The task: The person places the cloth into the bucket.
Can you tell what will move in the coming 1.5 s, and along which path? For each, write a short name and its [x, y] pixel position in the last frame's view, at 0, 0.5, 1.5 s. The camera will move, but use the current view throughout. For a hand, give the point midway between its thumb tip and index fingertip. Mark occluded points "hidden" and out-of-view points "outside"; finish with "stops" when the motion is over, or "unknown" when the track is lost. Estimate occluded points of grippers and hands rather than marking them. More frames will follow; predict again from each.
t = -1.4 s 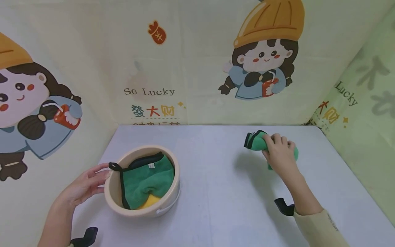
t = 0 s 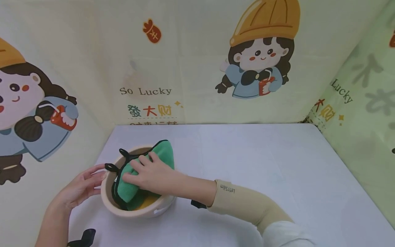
green cloth with black trim: [146, 170] [143, 175] [144, 181]
right hand: [128, 180] [128, 190] [134, 195]

